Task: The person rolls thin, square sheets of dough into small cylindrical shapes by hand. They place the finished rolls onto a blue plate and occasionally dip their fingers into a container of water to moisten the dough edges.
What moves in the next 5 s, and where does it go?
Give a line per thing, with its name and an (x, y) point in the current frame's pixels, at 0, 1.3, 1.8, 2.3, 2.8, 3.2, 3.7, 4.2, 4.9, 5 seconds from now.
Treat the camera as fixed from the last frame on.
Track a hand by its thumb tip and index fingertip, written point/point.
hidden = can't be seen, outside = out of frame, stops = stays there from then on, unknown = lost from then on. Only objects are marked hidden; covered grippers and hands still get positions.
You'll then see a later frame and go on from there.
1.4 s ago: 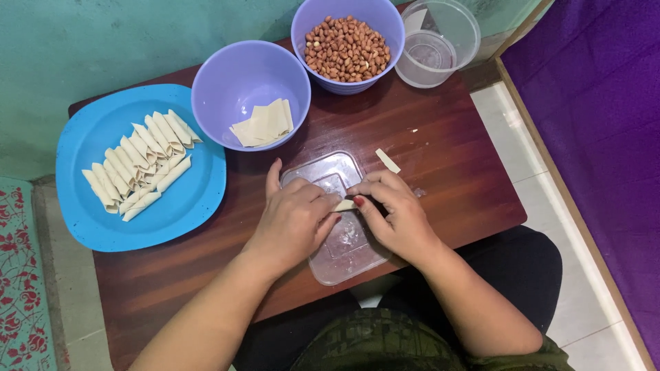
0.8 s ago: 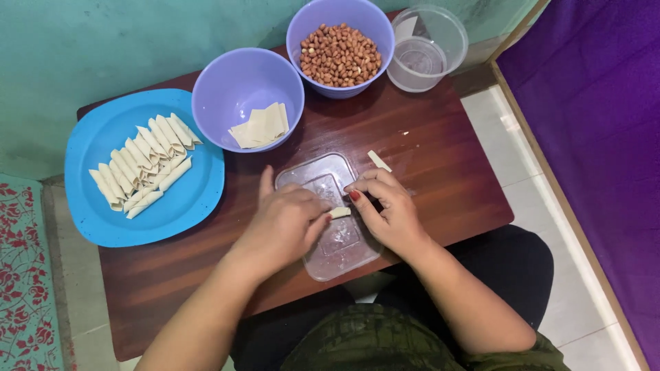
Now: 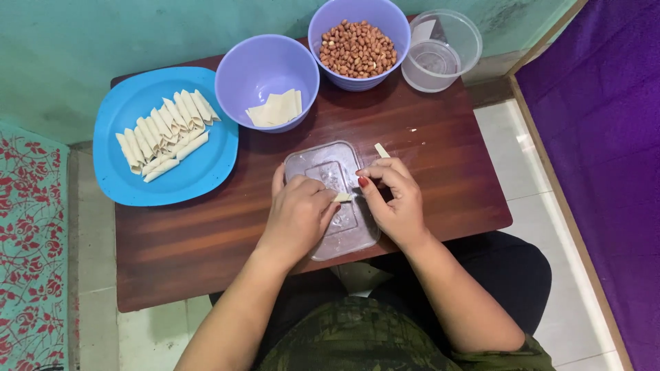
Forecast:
rolled dough cylinder: (338, 198) (334, 196) (337, 193) (342, 191) (332, 196) (333, 192) (335, 188) (333, 183) (327, 183) (327, 184)
left hand: (338, 203)/(335, 195) (325, 197)/(326, 193) (337, 197)/(335, 193) (337, 194)/(336, 189) (335, 206)/(329, 191) (331, 200)/(328, 187) (326, 191)/(325, 183) (325, 185)/(324, 182) (318, 192)/(311, 194) (325, 194)/(317, 192)
right hand: (360, 178)/(357, 173) (356, 181)/(355, 181) (356, 180)/(355, 180) (353, 185)/(352, 182) (346, 193)/(346, 189) (344, 198)/(345, 189) (343, 192)/(344, 182) (351, 189)/(342, 181) (345, 193)/(341, 184) (343, 195)/(342, 185)

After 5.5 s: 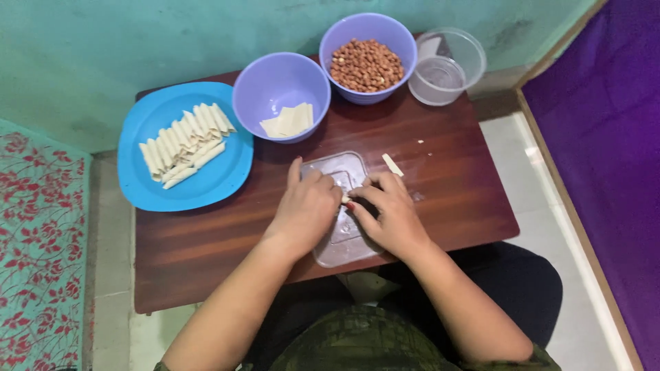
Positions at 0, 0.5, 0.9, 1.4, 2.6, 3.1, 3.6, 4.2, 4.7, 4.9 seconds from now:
rolled dough cylinder: (344, 199) (218, 157) stops
left hand: (335, 198)/(334, 197) (219, 165)/(213, 159) (224, 162)/(222, 157) (217, 161)/(214, 159) (219, 167)/(202, 151) (211, 155)/(199, 147) (177, 185)/(168, 182) (186, 182)/(173, 180) (298, 185)/(295, 188) (329, 194)/(332, 184)

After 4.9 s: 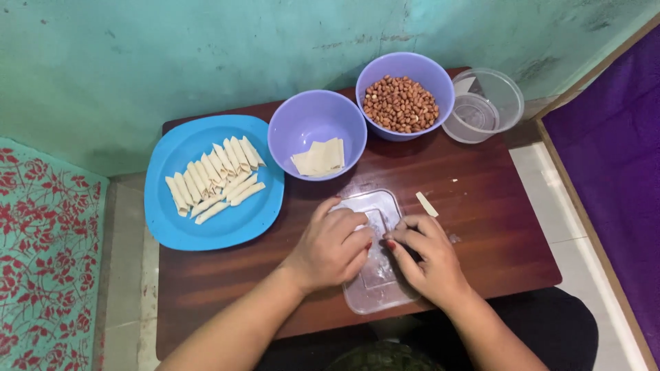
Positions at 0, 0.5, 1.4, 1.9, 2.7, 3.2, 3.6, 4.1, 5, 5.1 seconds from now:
purple bowl of dough sheets: (317, 135) (317, 135) (333, 160) (332, 166) (329, 165) (336, 157) (330, 138) (325, 137) stops
square dough sheet: hidden hidden (325, 158) (326, 161) (328, 164) (327, 153) (326, 147) (342, 167) (351, 171) (352, 171)
left hand: (371, 243)/(374, 233) (320, 192)/(304, 164) (299, 187)/(309, 178) (333, 187)/(328, 195) (338, 188)/(339, 192) (310, 153)/(332, 128) (307, 150)/(326, 124) (324, 162)/(344, 134) (335, 176)/(350, 119) (336, 170)/(351, 117)
right hand: (388, 243)/(386, 239) (388, 242)/(383, 233) (381, 154)/(358, 134) (378, 158)/(360, 143) (376, 160)/(353, 144) (376, 154)/(361, 132) (364, 152)/(359, 136) (353, 172)/(357, 170) stops

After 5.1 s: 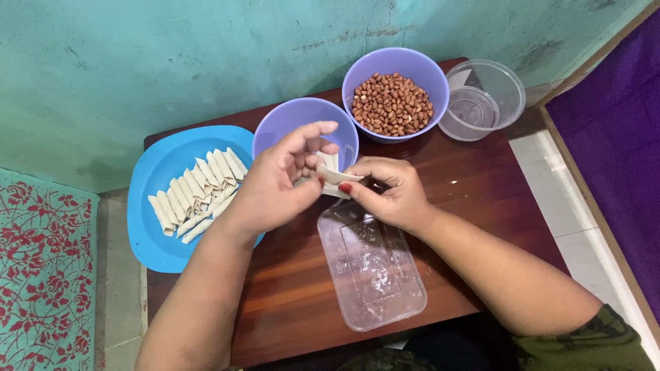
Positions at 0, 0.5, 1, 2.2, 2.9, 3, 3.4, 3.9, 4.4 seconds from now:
purple bowl of dough sheets: (305, 148) (305, 148) (305, 148) (308, 167) (306, 167) (307, 167) (312, 157) (309, 174) (305, 179)
square dough sheet: (337, 181) (344, 164) (340, 162) (344, 210) (344, 208) (344, 206) (339, 198) (349, 218) (344, 220)
creased dough sheet: hidden hidden hidden (312, 170) (315, 171) (316, 168) (310, 159) (318, 171) (324, 182)
left hand: (319, 182)/(330, 125) (327, 169)/(324, 135) (326, 165)/(321, 129) (291, 178)/(299, 160) (295, 174)/(302, 153) (300, 179)/(309, 147) (297, 156)/(303, 150) (325, 172)/(332, 161) (321, 186)/(321, 167)
right hand: (343, 185)/(342, 183) (354, 170)/(356, 163) (343, 182)/(342, 162) (353, 203)/(341, 208) (346, 205)/(342, 209) (347, 204)/(343, 207) (346, 193)/(340, 196) (355, 210)/(346, 214) (353, 211)/(346, 214)

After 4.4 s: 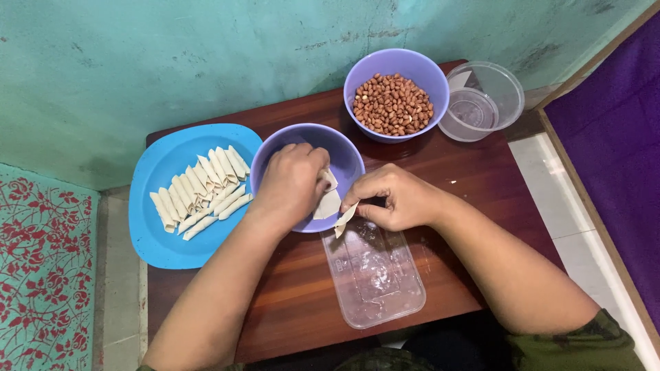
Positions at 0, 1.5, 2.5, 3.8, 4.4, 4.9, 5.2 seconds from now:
purple bowl of dough sheets: (307, 177) (307, 157) stops
square dough sheet: (345, 217) (328, 201) (329, 163) (379, 278) (376, 269) (377, 281) (376, 292)
creased dough sheet: (326, 180) (292, 177) stops
left hand: (323, 184)/(323, 166) (326, 212)/(329, 204) (328, 172)/(328, 142) (325, 277)/(334, 258) (369, 284)/(360, 249) (366, 288)/(365, 263) (362, 288)/(360, 273)
right hand: (355, 209)/(348, 212) (356, 173)/(342, 135) (351, 173)/(363, 125) (393, 246)/(374, 235) (402, 293)/(390, 274) (389, 297)/(389, 256) (381, 307)/(380, 261)

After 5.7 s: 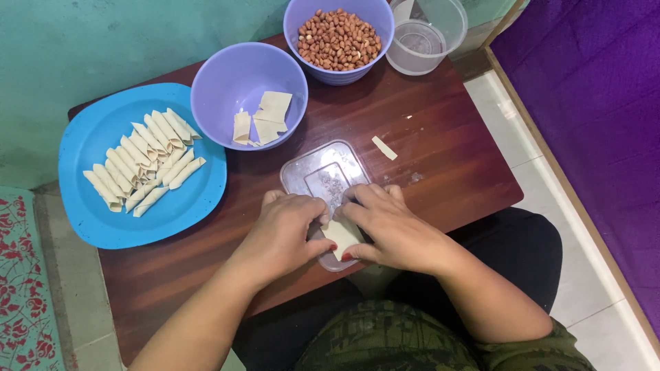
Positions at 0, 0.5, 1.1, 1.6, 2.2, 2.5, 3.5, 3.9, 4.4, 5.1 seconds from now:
square dough sheet: (342, 237) (344, 244) (340, 219) (337, 213) (338, 209) (338, 208) (341, 208) (340, 208) (342, 214) (344, 208)
left hand: (331, 249)/(325, 223) (327, 241)/(324, 234) (312, 208)/(309, 202) (327, 231)/(334, 211) (326, 226)/(328, 202) (331, 222)/(328, 199) (329, 226)/(329, 200) (329, 226)/(329, 200) (332, 214)/(348, 198) (340, 210)/(343, 202)
right hand: (348, 257)/(345, 220) (350, 248)/(339, 218) (359, 247)/(366, 230) (369, 249)/(359, 225) (391, 14)/(425, 45) (385, 174)/(360, 181) (355, 252)/(352, 200) (344, 247)/(347, 196) (354, 257)/(357, 204) (356, 261)/(362, 215)

